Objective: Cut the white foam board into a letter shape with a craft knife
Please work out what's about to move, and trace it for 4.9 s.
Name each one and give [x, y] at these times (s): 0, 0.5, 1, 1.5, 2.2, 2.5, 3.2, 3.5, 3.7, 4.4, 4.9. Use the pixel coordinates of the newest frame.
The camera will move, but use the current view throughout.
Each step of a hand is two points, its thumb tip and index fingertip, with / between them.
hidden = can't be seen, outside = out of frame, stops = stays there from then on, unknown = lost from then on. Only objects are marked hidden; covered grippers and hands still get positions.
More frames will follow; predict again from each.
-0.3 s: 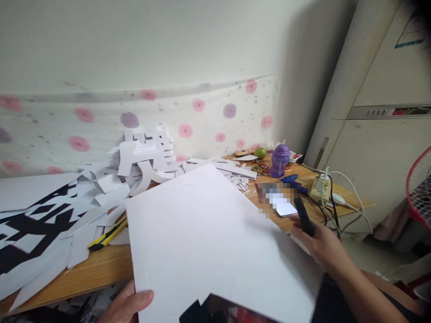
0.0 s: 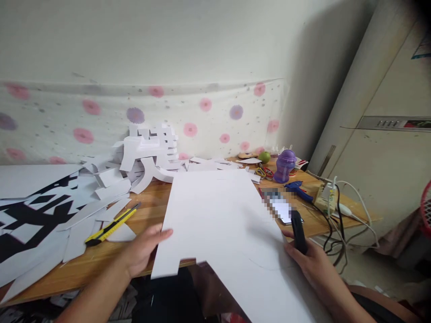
large white foam board: [226, 229] [213, 226] [211, 210] stops
black craft knife: [298, 231] [281, 243] [231, 223] [222, 224] [224, 204] [225, 202] [231, 214] [230, 220] [229, 222] [218, 235] [217, 240]
left hand: [178, 230]/[181, 233] [191, 202]/[193, 187] [195, 239]/[205, 211] stops
right hand: [283, 243]/[280, 235] [258, 242]/[259, 243] [211, 222]/[212, 218] [206, 222]/[207, 218] [208, 218]/[207, 216] [210, 217]/[208, 218] [212, 217]/[213, 212] [209, 222]/[211, 216] [207, 222]/[210, 217] [203, 228]/[205, 223] [204, 231]/[204, 227]

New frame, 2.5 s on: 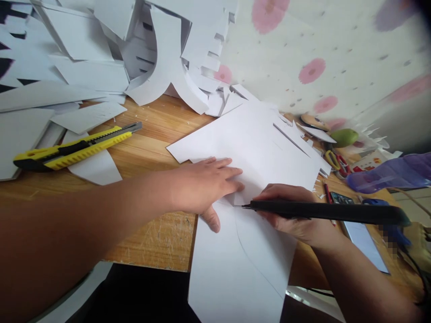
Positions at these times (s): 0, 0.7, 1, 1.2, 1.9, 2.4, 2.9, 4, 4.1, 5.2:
black craft knife: [320, 212] [337, 252] [332, 265] [329, 267] [292, 281] [289, 291] [293, 304] outside outside outside
right hand: [260, 211]/[256, 210] [267, 214]/[268, 204] [256, 219]/[263, 209] [255, 219]/[261, 210] [247, 229]/[254, 223] [249, 237]/[252, 232] [254, 258]/[258, 249] [277, 293]/[270, 289] [280, 295]/[274, 291] outside

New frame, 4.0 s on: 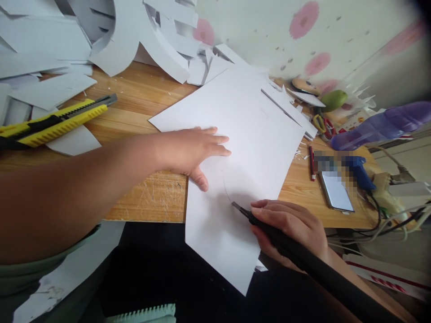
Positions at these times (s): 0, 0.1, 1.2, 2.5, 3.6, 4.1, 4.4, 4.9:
large white foam board: [237, 160] [237, 160] [237, 160] [242, 168] [246, 180] [249, 163] [242, 159] [245, 157]
black craft knife: [303, 257] [312, 260] [379, 284] outside [329, 195] [329, 194] [337, 197] outside
curved white foam offcut: hidden hidden hidden hidden [266, 290] [265, 292] [268, 297] [287, 308]
left hand: [205, 189]/[228, 153] [205, 189]/[228, 153] [206, 186]/[226, 152] [221, 239]/[218, 231] [249, 292]/[249, 268] [251, 292]/[252, 261] [252, 295]/[257, 262] [266, 307]/[271, 261]
right hand: [254, 225]/[246, 220] [257, 226]/[249, 221] [292, 247]/[287, 246] [377, 210]/[356, 206] [311, 182]/[289, 182] [311, 180]/[290, 181] [320, 183]/[296, 183] [387, 201]/[353, 198]

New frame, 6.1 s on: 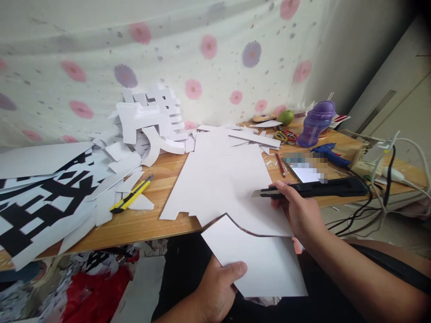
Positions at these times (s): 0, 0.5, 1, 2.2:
large white foam board: [226, 179] [226, 179] [226, 179] [206, 141]
curved white foam offcut: [259, 263] [199, 262] hidden hidden
left hand: [245, 267]/[243, 236] [188, 251]/[190, 237] [148, 201]/[141, 195] [179, 170]/[180, 163]

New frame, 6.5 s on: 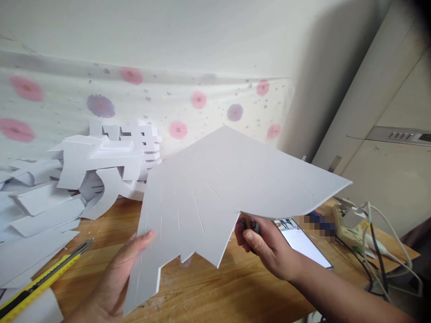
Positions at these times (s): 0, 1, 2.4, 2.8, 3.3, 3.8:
large white foam board: [219, 184] [220, 187] [220, 187] [223, 191] [215, 193] [215, 194]
black craft knife: [251, 226] [251, 229] [262, 238] [253, 247] [254, 243] [256, 249]
left hand: [161, 237]/[155, 243] [159, 234]/[156, 241] [162, 232]/[165, 230] [167, 236]/[177, 222] [171, 236]/[179, 223] [173, 237]/[180, 225]
right hand: [245, 233]/[239, 239] [242, 233]/[240, 240] [243, 250]/[242, 251] [243, 222]/[243, 240] [244, 215]/[245, 238] [248, 220]/[248, 243]

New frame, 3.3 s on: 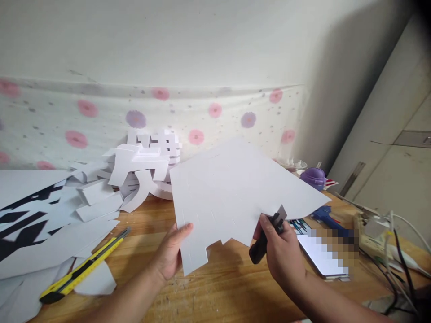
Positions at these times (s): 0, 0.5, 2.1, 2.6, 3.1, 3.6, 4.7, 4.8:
large white foam board: [232, 193] [232, 194] [198, 229] [210, 255] [211, 244] [211, 244] [215, 253] [216, 255]
black craft knife: [267, 236] [269, 242] [415, 278] [349, 293] [306, 266] [310, 268] hidden hidden
left hand: [197, 226]/[201, 217] [198, 227]/[202, 219] [153, 254]/[145, 229] [164, 268]/[158, 256] outside/[229, 283] [221, 299]/[237, 288] unknown
right hand: [259, 212]/[259, 232] [262, 217]/[262, 237] [385, 240]/[387, 251] [329, 277]/[327, 277] [288, 277]/[284, 265] [304, 256]/[290, 241] unknown

